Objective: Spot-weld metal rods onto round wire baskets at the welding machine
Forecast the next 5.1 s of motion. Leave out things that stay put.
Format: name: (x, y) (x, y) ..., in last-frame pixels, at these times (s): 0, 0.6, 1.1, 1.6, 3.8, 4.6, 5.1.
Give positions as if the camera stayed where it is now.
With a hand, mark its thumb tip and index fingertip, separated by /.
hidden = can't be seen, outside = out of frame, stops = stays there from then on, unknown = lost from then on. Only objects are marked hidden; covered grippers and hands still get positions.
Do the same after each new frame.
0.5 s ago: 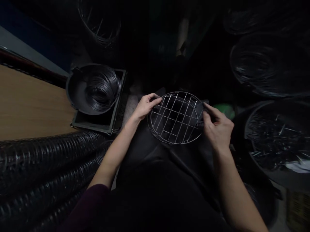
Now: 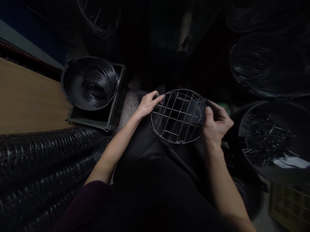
round wire basket: (178, 116) (178, 113) (175, 116) (176, 114) (187, 116) (175, 114) (172, 121)
thin wire ring: hidden hidden hidden hidden (89, 70) (175, 113) (172, 121)
left hand: (165, 95)/(159, 102) (167, 105)/(159, 102) (159, 94)/(161, 98) (168, 112)/(162, 92) (71, 82)/(71, 75) (166, 95)/(166, 92) (158, 101)/(158, 97)
right hand: (207, 107)/(207, 102) (204, 102)/(204, 97) (205, 102)/(201, 98) (194, 116)/(200, 103) (171, 136)/(168, 136) (201, 124)/(198, 117) (198, 123)/(196, 115)

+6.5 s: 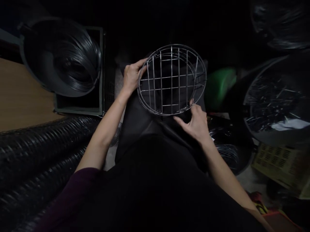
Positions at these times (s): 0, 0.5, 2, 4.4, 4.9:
round wire basket: (172, 80) (168, 89) (169, 86) (191, 56) (186, 63)
thin wire ring: (172, 80) (168, 88) (169, 86) hidden hidden
left hand: (147, 67)/(147, 62) (149, 65)/(150, 62) (150, 66)/(152, 57) (172, 82)/(181, 13) unknown
right hand: (175, 117)/(186, 100) (176, 117)/(184, 104) (193, 93)/(197, 80) unknown

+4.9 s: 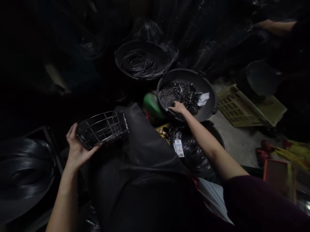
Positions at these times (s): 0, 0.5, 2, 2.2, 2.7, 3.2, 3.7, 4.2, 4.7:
round wire basket: (98, 132) (100, 134) (78, 120) (73, 116) (68, 109) (66, 115) (63, 109) (69, 104) (69, 125)
short metal rods: hidden (172, 110) (80, 125) (76, 122) (69, 113) (77, 113) (69, 103) (108, 108) (99, 128)
right hand: (172, 108)/(173, 105) (172, 111)/(174, 109) (84, 129)/(78, 129) (80, 125)/(75, 124) (75, 117)/(67, 116) (74, 109)/(78, 105) (69, 99)/(76, 98) (106, 103)/(110, 108) (100, 134)/(101, 125)

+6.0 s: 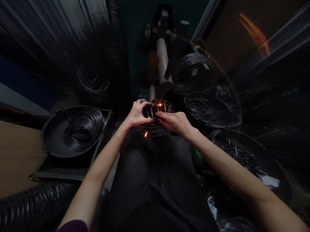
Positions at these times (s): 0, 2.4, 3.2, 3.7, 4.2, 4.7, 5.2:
round wire basket: (156, 117) (150, 112) (160, 126) (159, 119) (156, 116) (156, 116) (154, 109)
short metal rods: hidden (230, 155) (158, 131) (158, 121) (157, 115) (164, 114) (163, 103)
left hand: (152, 120)/(152, 105) (138, 123)/(127, 101) (155, 136)/(156, 121) (153, 127)/(154, 112) (152, 122)/(153, 107) (153, 119)/(152, 104) (152, 109)/(150, 94)
right hand: (159, 119)/(155, 114) (228, 147)/(229, 152) (161, 136)/(158, 128) (163, 126)/(156, 121) (160, 119)/(156, 116) (164, 116)/(162, 115) (161, 105)/(162, 104)

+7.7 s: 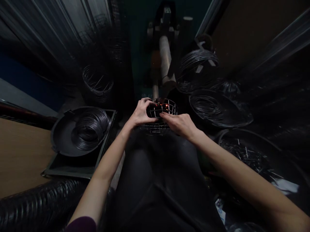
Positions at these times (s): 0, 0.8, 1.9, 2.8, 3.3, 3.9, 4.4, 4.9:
round wire basket: (160, 115) (157, 107) (153, 102) (149, 100) (149, 100) (160, 118) (162, 122) (162, 115)
short metal rods: (160, 114) (165, 102) hidden hidden hidden hidden hidden hidden
short metal rods: hidden hidden hidden hidden (241, 153) (225, 143) (161, 127) (162, 116)
left hand: (156, 119)/(155, 105) (155, 106)/(150, 89) (146, 113)/(138, 93) (138, 118)/(131, 93) (142, 113)/(132, 94) (154, 126)/(144, 106) (159, 132)/(158, 119) (158, 122)/(157, 107)
right hand: (167, 119)/(159, 113) (167, 103)/(165, 102) (217, 151)/(220, 151) (217, 142)/(220, 143) (240, 156)/(238, 152) (223, 144)/(220, 142) (163, 131)/(161, 125) (167, 121)/(161, 117)

